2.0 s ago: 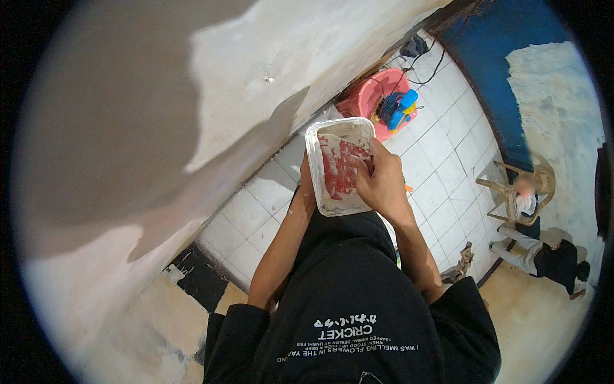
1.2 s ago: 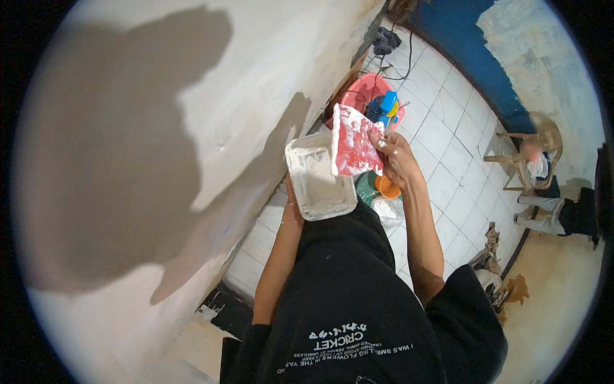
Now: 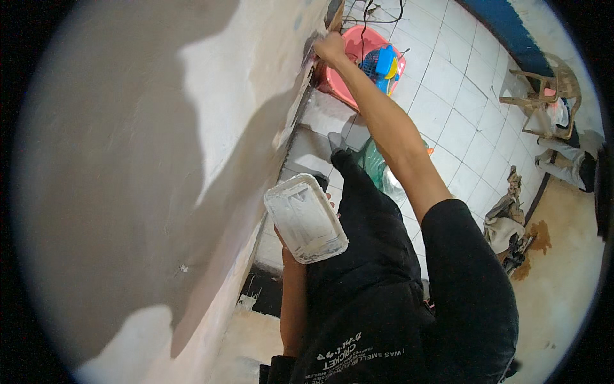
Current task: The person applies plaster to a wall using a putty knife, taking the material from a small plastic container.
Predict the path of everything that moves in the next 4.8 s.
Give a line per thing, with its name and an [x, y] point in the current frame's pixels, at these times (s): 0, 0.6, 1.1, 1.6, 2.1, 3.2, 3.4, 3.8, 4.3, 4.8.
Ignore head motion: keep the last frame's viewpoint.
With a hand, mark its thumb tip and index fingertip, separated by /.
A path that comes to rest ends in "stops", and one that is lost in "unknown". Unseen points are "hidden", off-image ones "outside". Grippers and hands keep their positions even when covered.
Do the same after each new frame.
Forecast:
red putty knife: [315, 54] [327, 28] [307, 56] [331, 56] [312, 35] [314, 2] outside [333, 5] outside outside
left hand: [276, 216]/[313, 190] [276, 212]/[310, 184] [268, 225]/[302, 201] [275, 214]/[309, 189] [281, 209]/[312, 188] [266, 216]/[307, 184] [266, 215]/[304, 184] [267, 215]/[300, 187] [265, 215]/[302, 182] [262, 218]/[301, 184]
right hand: [316, 42]/[324, 43] [346, 24]/[345, 28] [312, 44]/[314, 49] [338, 54]/[343, 57] [323, 27]/[320, 36] outside outside outside outside outside

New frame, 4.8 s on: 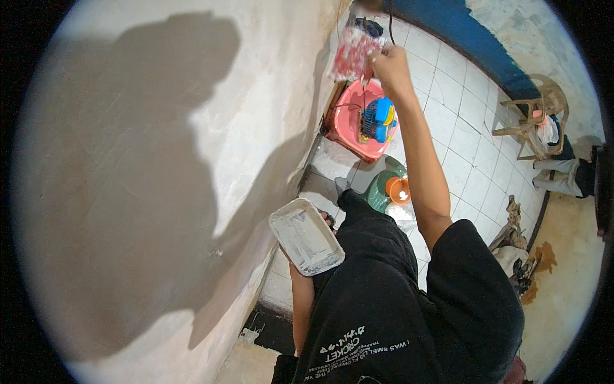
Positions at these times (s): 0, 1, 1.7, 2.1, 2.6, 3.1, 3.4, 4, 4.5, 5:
red putty knife: [354, 55] [325, 55] [323, 120] [309, 114] [342, 53] [304, 79] [330, 119] [346, 19] [355, 22] [356, 21]
right hand: [369, 53]/[369, 62] [343, 43]/[341, 51] [334, 125]/[331, 123] [309, 127]/[311, 131] [335, 67]/[335, 71] [306, 106]/[302, 91] [344, 132]/[337, 130] [363, 37]/[357, 23] [361, 45]/[359, 36] [356, 40]/[355, 33]

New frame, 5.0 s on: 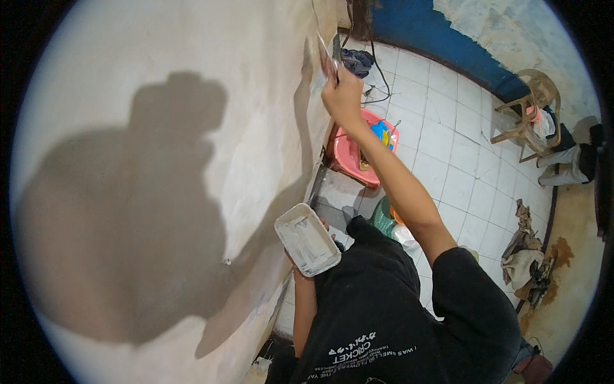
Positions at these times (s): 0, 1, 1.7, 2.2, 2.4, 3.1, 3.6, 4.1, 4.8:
white rectangular plastic container: [308, 240] [305, 242] [304, 245] [308, 251] [319, 250] [306, 268] [305, 262] stops
red putty knife: [327, 60] [328, 93] [291, 98] [340, 205] [337, 255] [299, 279] [295, 280] [296, 279] [293, 287]
left hand: [283, 240]/[311, 218] [283, 242]/[307, 219] [283, 248]/[305, 223] [284, 253]/[307, 229] [289, 252]/[305, 228] [277, 279]/[286, 253] [282, 276]/[286, 255] [280, 279]/[284, 255] [278, 279]/[282, 254]
right hand: [329, 76]/[328, 70] [332, 103]/[330, 101] [293, 121]/[290, 114] [361, 200]/[357, 194] [351, 249]/[350, 234] [316, 282]/[303, 274] [315, 285]/[302, 274] [314, 279]/[304, 271] [312, 292]/[303, 288]

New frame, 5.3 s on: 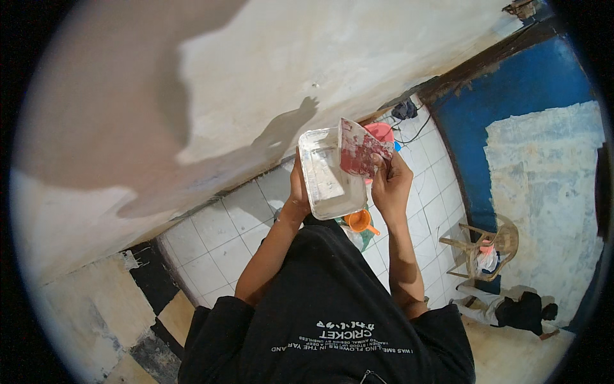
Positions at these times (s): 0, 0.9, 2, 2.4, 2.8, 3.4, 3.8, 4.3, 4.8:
red putty knife: [362, 150] [357, 149] [352, 165] [357, 167] [354, 168] [358, 161] [351, 152] [347, 148] [329, 159]
right hand: [376, 159]/[376, 155] [376, 166]/[370, 152] [373, 170]/[368, 160] [369, 169]/[377, 158] [360, 160]/[366, 150] [369, 150]/[370, 139] [358, 137]/[361, 130] [353, 135]/[355, 123] [343, 165]/[326, 148]

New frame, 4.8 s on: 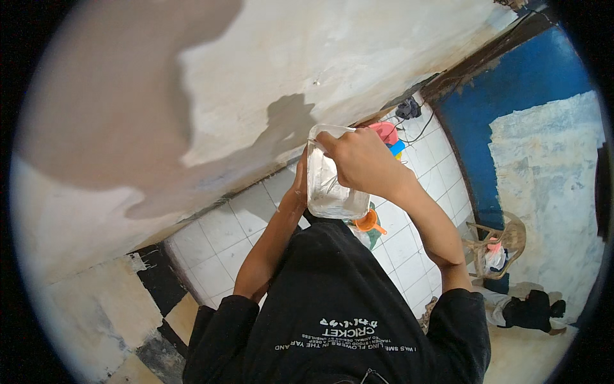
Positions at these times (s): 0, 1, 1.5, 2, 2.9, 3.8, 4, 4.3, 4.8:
white rectangular plastic container: [337, 173] [320, 163] [322, 168] [322, 163] [328, 165] [327, 164] [336, 156] [328, 161] [329, 156]
red putty knife: [331, 154] [320, 160] [337, 153] [327, 161] [336, 169] [335, 160] [321, 162] [332, 159] [313, 162]
left hand: [311, 142]/[333, 138] [286, 140]/[317, 133] [288, 151]/[314, 137] [288, 149]/[321, 135] [295, 154]/[320, 138] [293, 158]/[318, 139] [294, 161]/[319, 139] [291, 161]/[314, 139] [289, 171]/[312, 145]
right hand: [344, 159]/[327, 143] [334, 166]/[328, 146] [351, 154]/[353, 139] [347, 159]/[345, 145] [359, 168]/[357, 155] [347, 171]/[348, 157] [338, 180]/[335, 163] [348, 164]/[346, 151] [329, 173]/[322, 160]

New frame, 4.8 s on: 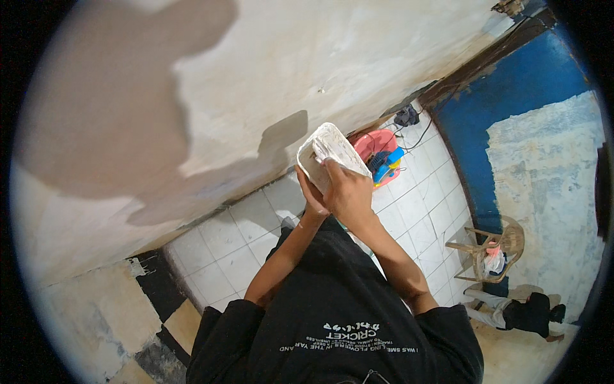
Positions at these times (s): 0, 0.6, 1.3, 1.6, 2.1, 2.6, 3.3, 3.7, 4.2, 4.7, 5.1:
white rectangular plastic container: [332, 162] [330, 170] [333, 178] [333, 179] [332, 179] [335, 179] [329, 180] [330, 187] [338, 192] [318, 190] [322, 181]
red putty knife: [317, 168] [330, 169] [344, 161] [353, 159] [349, 162] [337, 172] [336, 181] [332, 188] [340, 192] [345, 194] [350, 186]
left hand: [293, 177]/[315, 151] [294, 169]/[316, 152] [297, 170]/[319, 150] [298, 170]/[321, 151] [296, 171]/[319, 153] [300, 166]/[328, 151] [298, 168]/[322, 154] [300, 168]/[333, 162] [310, 168]/[337, 168] [293, 179]/[315, 169] [297, 167]/[321, 160]
right hand: [333, 179]/[326, 166] [343, 177]/[337, 163] [355, 162]/[355, 152] [362, 156]/[362, 146] [355, 157]/[357, 147] [351, 167]/[350, 158] [353, 178]/[350, 168] [344, 179]/[340, 171] [352, 184]/[347, 178] [361, 187]/[354, 184] [367, 184]/[360, 180]

